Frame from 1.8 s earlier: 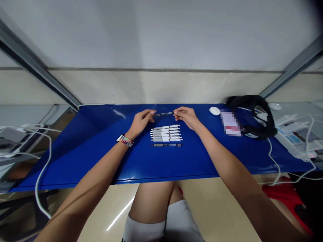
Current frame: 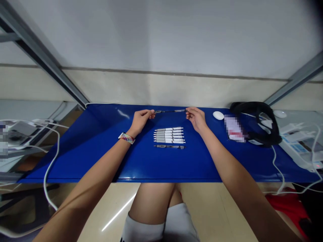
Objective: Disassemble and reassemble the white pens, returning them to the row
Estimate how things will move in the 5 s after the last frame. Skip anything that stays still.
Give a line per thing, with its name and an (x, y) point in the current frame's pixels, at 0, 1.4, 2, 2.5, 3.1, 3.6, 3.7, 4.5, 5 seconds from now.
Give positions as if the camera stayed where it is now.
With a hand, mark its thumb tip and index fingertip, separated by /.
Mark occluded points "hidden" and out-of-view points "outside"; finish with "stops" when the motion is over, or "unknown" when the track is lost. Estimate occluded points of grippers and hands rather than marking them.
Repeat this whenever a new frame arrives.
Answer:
left hand: (155, 110)/(155, 115) (159, 115)/(156, 118) (159, 116)/(161, 112) (161, 118)/(159, 115) stops
right hand: (187, 110)/(187, 109) (178, 115)/(178, 114) (177, 114)/(177, 114) (178, 113)/(177, 114) (180, 111)/(179, 111) (183, 108)/(178, 109) (182, 109)/(178, 109) (182, 109)/(179, 110) (184, 108)/(181, 106)

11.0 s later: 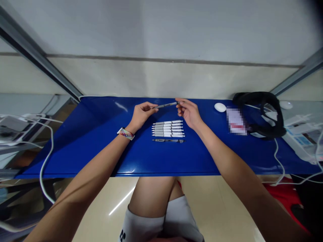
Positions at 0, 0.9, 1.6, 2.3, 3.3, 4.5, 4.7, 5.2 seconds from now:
dark gray translucent pen: (168, 105) (169, 120) (169, 123) stops
dark gray translucent pen: (168, 141) (168, 141) (168, 141) (169, 142) (165, 114) (165, 110) stops
left hand: (159, 110)/(158, 107) (161, 121)/(162, 121) (160, 121)/(161, 125) (159, 118)/(160, 123) (154, 103)/(160, 112) (156, 105)/(155, 117) (159, 110)/(158, 109) (156, 106)/(158, 109)
right hand: (180, 102)/(177, 100) (180, 119)/(178, 120) (181, 120)/(178, 122) (169, 137)/(169, 138) (170, 117)/(171, 118) (175, 109)/(175, 107) stops

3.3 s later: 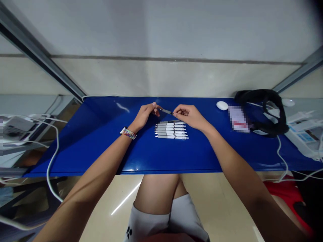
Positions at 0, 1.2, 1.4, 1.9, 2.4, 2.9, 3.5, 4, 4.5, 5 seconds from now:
dark gray translucent pen: (168, 112) (168, 108) (168, 107) (169, 106) (169, 105) (170, 102) (170, 102) (170, 102) (170, 104) (169, 107)
left hand: (157, 102)/(163, 110) (159, 104)/(158, 116) (162, 108)/(160, 108) (159, 105)/(161, 108) (158, 107)/(158, 105) (155, 105)/(154, 102) (154, 105)/(153, 101) (154, 105)/(152, 101) (156, 106)/(155, 104) (161, 110)/(159, 105)
right hand: (174, 115)/(174, 117) (177, 107)/(177, 106) (178, 106)/(178, 105) (179, 106)/(179, 105) (181, 105)/(181, 103) (187, 102)/(188, 101) (189, 103)/(188, 100) (189, 103)/(188, 101) (186, 104)/(186, 102) (180, 106)/(180, 105)

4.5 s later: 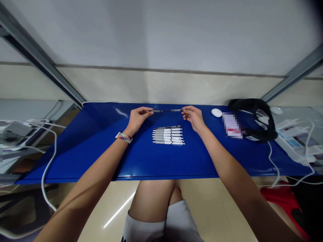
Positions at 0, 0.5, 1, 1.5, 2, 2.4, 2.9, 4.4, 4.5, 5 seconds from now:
left hand: (155, 113)/(153, 110) (159, 116)/(157, 112) (159, 118)/(156, 104) (159, 119)/(161, 118) (161, 118)/(161, 117) (162, 121)/(162, 120) (161, 119)/(160, 118) (161, 116)/(160, 114) stops
right hand: (182, 111)/(182, 110) (177, 113)/(177, 112) (177, 113)/(177, 112) (177, 112)/(177, 112) (178, 109)/(180, 107) (178, 109)/(183, 108) (177, 109)/(182, 108) (183, 107)/(176, 108) stops

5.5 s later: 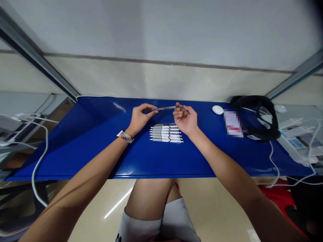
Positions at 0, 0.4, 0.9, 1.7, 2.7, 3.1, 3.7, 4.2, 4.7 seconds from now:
dark gray translucent pen: (167, 108) (167, 108) (168, 108) (167, 107) (167, 121) (167, 123) stops
left hand: (158, 111)/(157, 109) (158, 112)/(157, 109) (159, 112)/(157, 109) (158, 111)/(157, 109) (161, 120)/(161, 122) (161, 121)/(161, 123) (154, 115)/(157, 113) (155, 116)/(160, 118) (153, 119)/(157, 122)
right hand: (183, 104)/(177, 104) (183, 104)/(177, 104) (185, 103)/(180, 102) (183, 102)/(178, 102) (176, 119)/(175, 120) (177, 121)/(175, 122) (177, 118)/(174, 115) (173, 121)/(169, 119) (173, 123)/(168, 121)

